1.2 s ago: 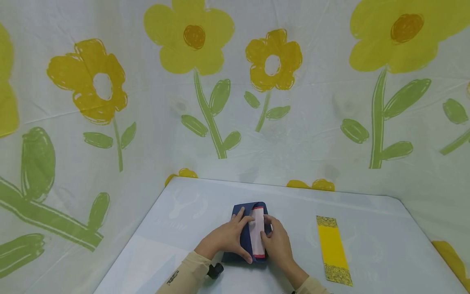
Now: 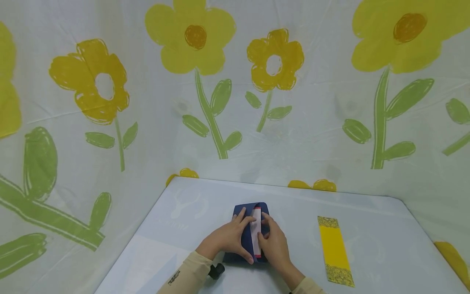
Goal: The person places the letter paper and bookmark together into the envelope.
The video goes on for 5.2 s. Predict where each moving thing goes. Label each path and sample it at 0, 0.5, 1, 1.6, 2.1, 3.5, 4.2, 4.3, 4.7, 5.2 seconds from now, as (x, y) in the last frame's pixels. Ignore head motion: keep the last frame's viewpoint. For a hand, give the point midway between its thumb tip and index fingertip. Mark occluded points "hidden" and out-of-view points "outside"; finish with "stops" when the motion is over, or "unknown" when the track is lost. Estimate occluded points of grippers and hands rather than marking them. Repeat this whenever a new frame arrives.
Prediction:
right hand: (259, 225) (258, 225) (257, 225) (258, 225) (256, 225) (262, 226) (267, 225) (268, 226) (271, 225) (273, 226)

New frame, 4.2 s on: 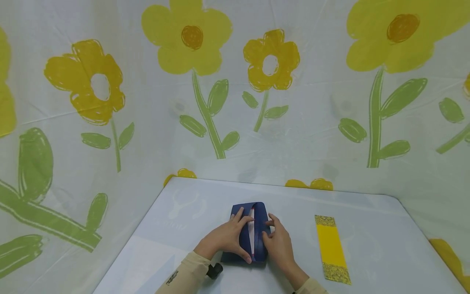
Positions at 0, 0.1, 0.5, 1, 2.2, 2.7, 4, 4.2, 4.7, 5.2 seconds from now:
right hand: (265, 225) (266, 225) (268, 225) (270, 225) (275, 226) (276, 226) (282, 226) (282, 226) (285, 226) (288, 227)

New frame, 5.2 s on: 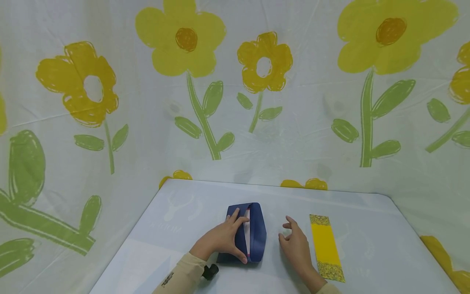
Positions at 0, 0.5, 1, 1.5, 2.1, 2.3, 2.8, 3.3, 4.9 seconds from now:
right hand: (283, 227) (287, 227) (290, 228) (294, 229) (302, 231) (302, 231) (309, 233) (312, 234) (322, 236)

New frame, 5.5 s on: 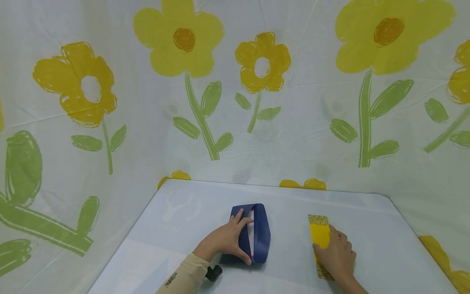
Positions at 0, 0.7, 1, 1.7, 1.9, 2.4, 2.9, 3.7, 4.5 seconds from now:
dark blue envelope: hidden (246, 234) (246, 234) (247, 234) hidden hidden hidden (254, 236) (256, 237)
white letter paper with red edges: hidden (251, 232) (251, 232) (252, 233) hidden hidden hidden (259, 235) (260, 235)
yellow bookmark with patterned ends: (322, 243) (322, 244) (323, 244) (321, 244) (322, 243) (321, 243) (316, 242) (307, 241) hidden
right hand: (323, 237) (322, 238) (321, 238) (325, 236) (325, 235) (322, 233) (318, 232) (311, 231) unknown

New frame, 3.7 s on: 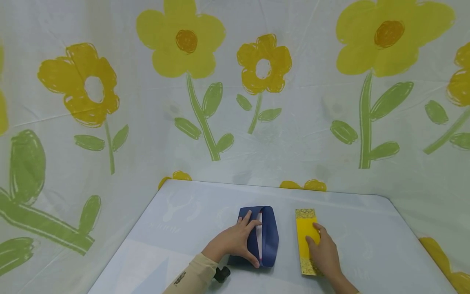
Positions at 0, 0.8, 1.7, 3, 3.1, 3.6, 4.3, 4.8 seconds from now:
yellow bookmark with patterned ends: (308, 240) hidden (297, 237) (286, 236) (285, 236) (282, 235) stops

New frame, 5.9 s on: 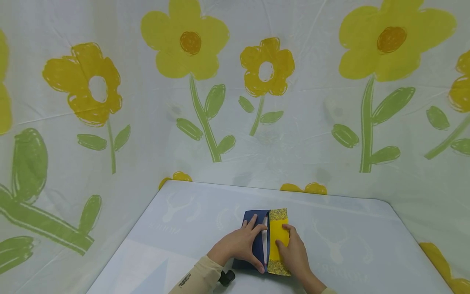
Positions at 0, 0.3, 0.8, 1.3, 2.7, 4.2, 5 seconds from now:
yellow bookmark with patterned ends: (278, 240) (277, 240) (276, 240) (276, 239) (271, 239) (266, 237) hidden
right hand: (280, 234) (278, 234) (279, 233) (281, 232) (276, 233) (267, 236) (268, 235)

